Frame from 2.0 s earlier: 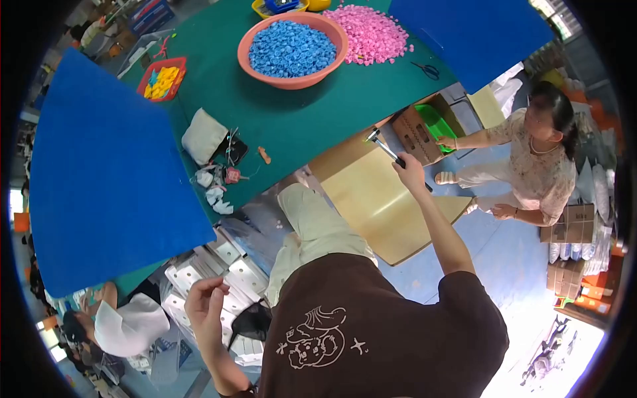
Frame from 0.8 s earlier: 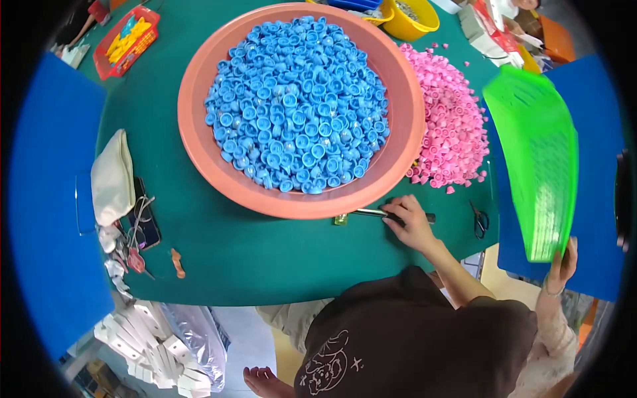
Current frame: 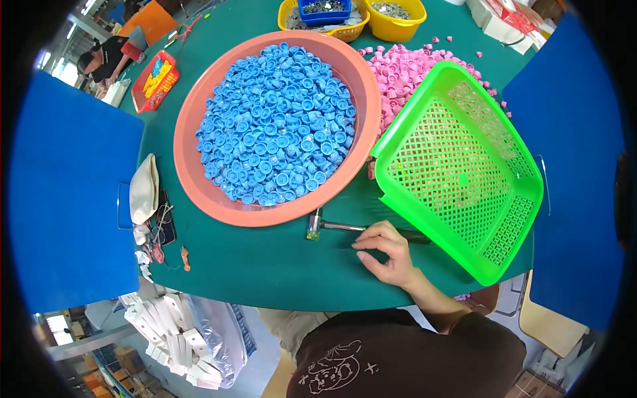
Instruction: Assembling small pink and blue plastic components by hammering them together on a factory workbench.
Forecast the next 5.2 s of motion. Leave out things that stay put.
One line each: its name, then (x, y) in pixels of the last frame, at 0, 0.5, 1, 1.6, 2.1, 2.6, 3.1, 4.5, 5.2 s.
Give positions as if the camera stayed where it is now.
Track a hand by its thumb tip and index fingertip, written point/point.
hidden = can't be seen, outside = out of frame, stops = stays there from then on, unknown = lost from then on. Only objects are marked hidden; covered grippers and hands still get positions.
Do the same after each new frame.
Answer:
salmon basin of blue caps: (277, 129) (277, 129) (277, 129) (277, 129) (275, 124) (262, 118) (276, 126) stops
left hand: (243, 369)/(243, 364) (281, 391)/(285, 390) (257, 396)/(249, 391) (256, 365)/(255, 363) (211, 148)/(198, 132) (191, 145)/(182, 130) (222, 61)/(214, 73) (355, 140)/(355, 135) (335, 212)/(329, 200)
right hand: (359, 255)/(357, 247) (390, 252)/(381, 241) (379, 266)/(372, 254) (383, 277)/(383, 258) (362, 169)/(357, 161) (308, 159)/(326, 130) (285, 38)/(295, 39) (375, 137)/(372, 133) (404, 132)/(406, 123)

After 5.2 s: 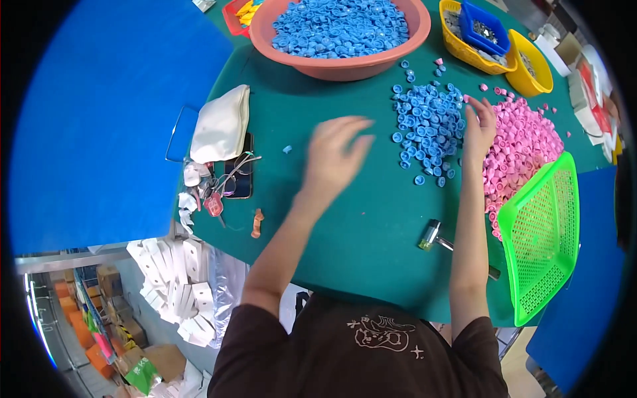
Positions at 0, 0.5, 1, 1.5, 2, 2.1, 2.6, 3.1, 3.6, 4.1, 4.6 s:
handful of blue caps: hidden hidden (310, 31) (369, 24) (410, 113) (403, 115) hidden hidden hidden hidden hidden
handful of blue caps: hidden hidden hidden hidden hidden hidden hidden hidden (320, 27) (391, 69) hidden
left hand: (367, 139)/(366, 124) (335, 26)/(322, 32) (294, 10)/(302, 14) outside (402, 92)/(402, 90) (395, 92)/(391, 87) (386, 96)/(384, 92) (317, 4)/(317, 10) (307, 6)/(312, 14) (382, 36)/(386, 35) (382, 99)/(372, 78)
right hand: (467, 107)/(471, 99) (334, 23)/(352, 29) (314, 7)/(311, 15) outside (419, 96)/(417, 92) (404, 99)/(412, 89) (432, 85)/(431, 86) (366, 5)/(376, 12) (316, 5)/(316, 12) (402, 38)/(395, 42) (373, 94)/(377, 82)

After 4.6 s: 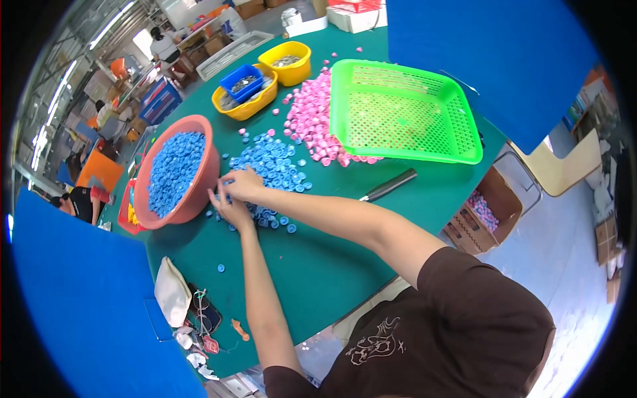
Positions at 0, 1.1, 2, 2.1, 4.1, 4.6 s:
green plastic basket: (403, 114) (402, 130) (124, 193) (143, 202) (153, 193) (153, 193)
left hand: (233, 185)/(219, 181) (274, 159)/(272, 151) (111, 248)/(115, 248) (117, 257)/(121, 258) (319, 299)/(348, 303) (348, 216)/(352, 210)
right hand: (224, 188)/(222, 179) (436, 69)/(432, 62) (421, 257)/(419, 256) (423, 268)/(422, 266) (407, 157)/(413, 160) (365, 158)/(370, 153)

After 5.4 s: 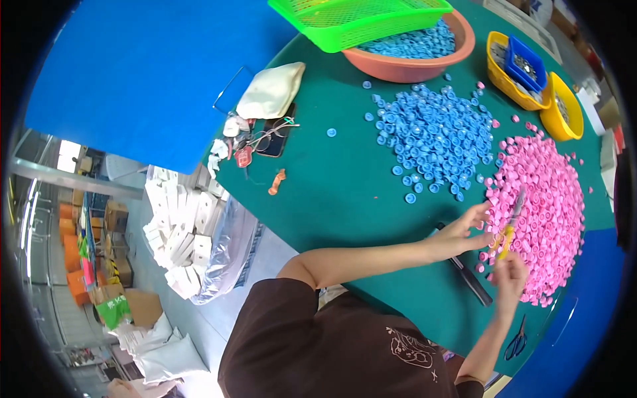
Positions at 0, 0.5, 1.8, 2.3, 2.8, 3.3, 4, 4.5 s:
small mallet with black handle: (464, 271) (464, 271) (488, 297) (481, 283) (483, 283) (477, 289) (461, 282) (470, 271)
yellow-handled pliers: (510, 229) (220, 176) (239, 177) stops
small blue plastic cap: hidden hidden hidden (457, 192) (433, 237) (441, 250) stops
left hand: (488, 240)/(486, 206) (245, 176)/(233, 171) (443, 256)/(451, 243) (454, 198)/(460, 191) (428, 240)/(435, 231) (435, 257)/(444, 245) stops
right hand: (500, 258)/(497, 259) (448, 269)/(448, 262) (476, 304)/(476, 298) (468, 298)/(472, 292) (472, 297)/(476, 290) (466, 302)/(470, 295) (461, 306)/(470, 287) (474, 291)/(468, 277)

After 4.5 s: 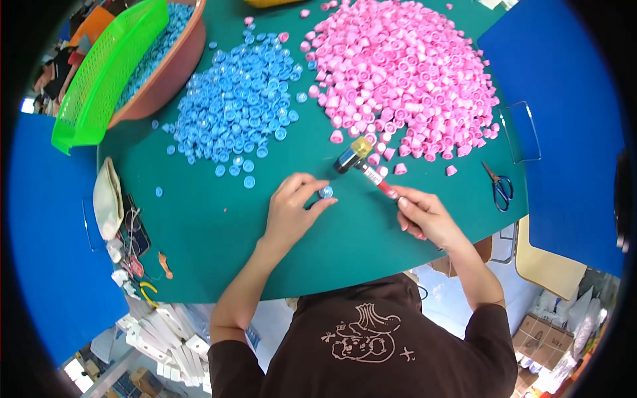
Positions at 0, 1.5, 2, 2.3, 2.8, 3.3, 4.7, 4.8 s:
small mallet with black handle: (381, 184) (377, 187) (368, 183) (388, 182) stops
green plastic basket: (108, 75) (108, 75) (108, 75) (108, 75) (116, 59) (40, 137) (199, 36) (288, 29)
blue-handled scissors: (500, 187) (500, 187) (500, 187) (500, 187) (503, 188) (499, 161) hidden hidden
small pink plastic cup: (325, 195) (322, 179) stops
small blue plastic cap: (325, 192) (322, 175) (324, 181) stops
left hand: (332, 202)/(325, 184) (328, 185)/(319, 165) (329, 184)/(318, 164) (226, 151)/(213, 154) (96, 92)/(91, 79) (37, 201)/(37, 187) (88, 183)/(83, 138) (114, 144)/(122, 99)
right hand: (402, 199)/(386, 190) (391, 211)/(385, 185) (386, 213)/(379, 185) (402, 201)/(401, 183) (508, 197)/(514, 191) (499, 169)/(494, 162) unknown

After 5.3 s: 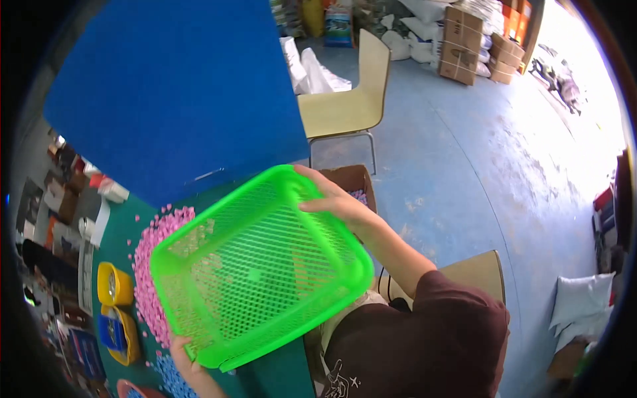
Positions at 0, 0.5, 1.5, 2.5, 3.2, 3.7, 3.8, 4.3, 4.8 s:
small mallet with black handle: (241, 329) (241, 329) (241, 329) hidden (266, 322) (254, 295) stops
green plastic basket: (259, 271) (295, 215) (246, 229) stops
small pink plastic cup: (235, 372) (235, 372) (235, 372) (176, 299) hidden hidden hidden hidden hidden
small blue plastic cap: (234, 371) (234, 371) (234, 371) (177, 303) hidden hidden hidden hidden hidden
bunch of pink plastic cups: hidden hidden hidden hidden (211, 356) (243, 377) (243, 377) (252, 382) (252, 382)
left hand: (186, 340)/(171, 312) (190, 317)/(191, 309) (232, 367)/(227, 366) (190, 299)/(173, 292) (218, 348)/(201, 344) (281, 373)/(247, 368) (285, 373)/(249, 371) (288, 397)/outside (280, 397)/(271, 397)
right hand: (300, 208)/(292, 168) (361, 182)/(347, 157) (185, 305)/(177, 290) (224, 332)/(212, 327) (277, 308)/(263, 302) (219, 342)/(197, 332) (224, 357)/(199, 345) (251, 358)/(243, 361) (246, 368)/(240, 368)

